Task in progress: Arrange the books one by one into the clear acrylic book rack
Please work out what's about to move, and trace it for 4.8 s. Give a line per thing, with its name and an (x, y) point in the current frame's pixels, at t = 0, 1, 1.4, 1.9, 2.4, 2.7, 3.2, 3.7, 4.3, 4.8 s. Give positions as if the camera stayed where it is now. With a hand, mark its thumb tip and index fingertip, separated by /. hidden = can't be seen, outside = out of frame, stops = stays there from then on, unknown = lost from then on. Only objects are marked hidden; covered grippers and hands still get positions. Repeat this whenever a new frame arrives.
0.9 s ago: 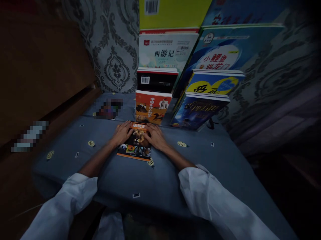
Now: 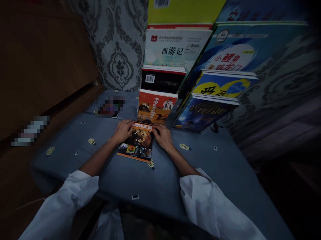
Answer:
left hand: (133, 126)/(135, 123) (133, 127)/(137, 124) (133, 128)/(139, 125) (144, 132)/(150, 129) (146, 132)/(152, 129) (135, 129)/(141, 128) (129, 127)/(136, 127) (128, 126)/(136, 126) (129, 125)/(136, 127) (133, 124)/(134, 121)
right hand: (154, 130)/(150, 127) (155, 130)/(149, 127) (157, 130)/(150, 126) (158, 130)/(153, 122) (153, 130)/(150, 127) (153, 131)/(150, 127) (152, 138)/(148, 132) (134, 159)/(129, 153) (133, 163)/(124, 154) (144, 150)/(143, 140)

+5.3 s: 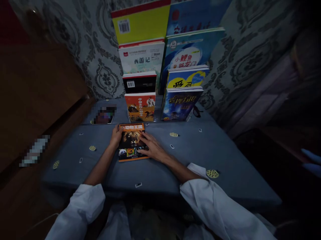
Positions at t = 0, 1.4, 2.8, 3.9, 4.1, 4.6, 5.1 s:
orange and black book with lion cover: (133, 141) (136, 120) (147, 146) (147, 145) (139, 141) (132, 138) (133, 137)
left hand: (125, 126)/(124, 125) (131, 138)/(135, 128) (148, 142)/(148, 137) (139, 157)/(141, 146) (125, 145)/(129, 139) (125, 134)/(126, 132) (127, 131)/(128, 128)
right hand: (138, 152)/(137, 137) (144, 124)/(143, 121) (149, 139)/(143, 133) (156, 142)/(154, 136) (152, 146)/(150, 141) (141, 154)/(139, 143) (141, 153)/(140, 142)

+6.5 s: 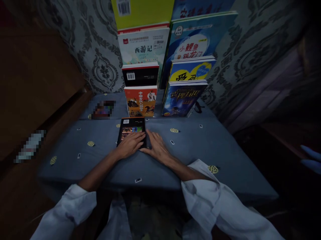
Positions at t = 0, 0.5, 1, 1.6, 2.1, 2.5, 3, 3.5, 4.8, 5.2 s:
orange and black book with lion cover: (132, 133) (132, 133) (131, 133) (132, 133) (134, 149) (137, 163) (134, 140) (136, 128) (140, 121) (138, 121)
left hand: (142, 143)/(147, 136) (138, 156)/(143, 145) (126, 129)/(128, 123) (126, 154)/(128, 140) (127, 186)/(130, 164) (119, 181)/(131, 175) (122, 139)/(121, 126) (132, 129)/(132, 125) (135, 125)/(134, 122) (134, 123)/(133, 120)
right hand: (140, 148)/(144, 129) (140, 149)/(140, 136) (140, 149)/(139, 137) (140, 150)/(139, 138) (147, 175)/(142, 157) (154, 188)/(145, 174) (155, 144)/(148, 138) (151, 134)/(148, 133) (153, 131)/(150, 129) (152, 130)/(149, 129)

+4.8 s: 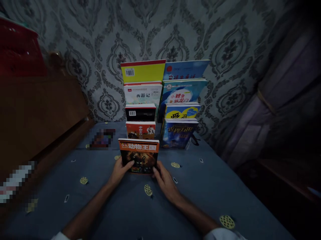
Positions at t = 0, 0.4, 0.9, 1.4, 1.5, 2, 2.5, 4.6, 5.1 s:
orange and black book with lion cover: (139, 155) (137, 155) (138, 126) (141, 129) (142, 130) (141, 135) stops
black book with colorful pictures and red stripe: (102, 139) (102, 139) (102, 139) (102, 139) (102, 139) (102, 139) (102, 139) (102, 147) (100, 157)
left hand: (134, 160)/(133, 155) (133, 158)/(132, 153) (131, 124)/(128, 117) (132, 129)/(130, 126) (132, 130)/(130, 128) (131, 133)/(128, 131) (130, 133)/(129, 131) (100, 151)/(95, 147) (104, 146)/(103, 141)
right hand: (153, 167)/(150, 165) (152, 166)/(149, 164) (155, 134)/(152, 133) (153, 138)/(151, 137) (153, 139)/(151, 136) (154, 138)/(152, 133) (153, 139)/(152, 131) (141, 173)/(136, 169) (141, 173)/(135, 170)

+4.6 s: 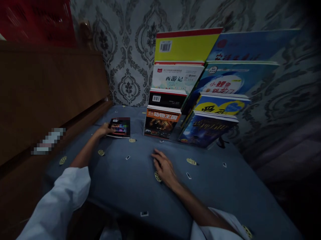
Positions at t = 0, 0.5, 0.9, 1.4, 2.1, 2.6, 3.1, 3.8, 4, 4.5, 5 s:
black book with colorful pictures and red stripe: (118, 127) (116, 136) (117, 140) (138, 154) (145, 156) (145, 155) (142, 155) (146, 155) stops
left hand: (117, 131)/(113, 126) (121, 127)/(120, 122) (120, 130)/(117, 127) (127, 144)/(120, 143) (136, 149)/(137, 143) (153, 154)/(157, 149) (152, 154)/(156, 148) (136, 144)/(136, 142) (140, 146)/(141, 143) (154, 151)/(158, 146) (135, 163)/(132, 161)
right hand: (154, 160)/(149, 155) (154, 159)/(149, 155) (155, 160)/(149, 155) (156, 158)/(151, 153) (158, 158)/(154, 151) (159, 158)/(154, 150) (153, 158)/(153, 145) (157, 154)/(156, 144) (163, 149)/(159, 141) (164, 150)/(159, 140) (161, 152)/(157, 145)

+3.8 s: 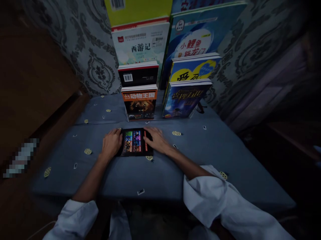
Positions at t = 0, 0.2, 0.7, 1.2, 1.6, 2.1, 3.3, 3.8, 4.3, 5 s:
black book with colorful pictures and red stripe: (131, 142) (133, 142) (132, 141) (132, 142) (132, 154) (128, 140) stops
left hand: (121, 134)/(122, 131) (126, 134)/(127, 130) (141, 134)/(144, 128) (123, 153)/(121, 151) (122, 147)/(123, 141) (123, 131)/(124, 126) (125, 129)/(123, 123) (125, 128)/(125, 122) (132, 129)/(133, 123) (134, 128)/(137, 124)
right hand: (144, 137)/(142, 128) (149, 131)/(144, 123) (150, 131)/(143, 123) (148, 134)/(143, 128) (143, 144)/(138, 141) (143, 143)/(138, 139) (139, 147)/(138, 137) unknown

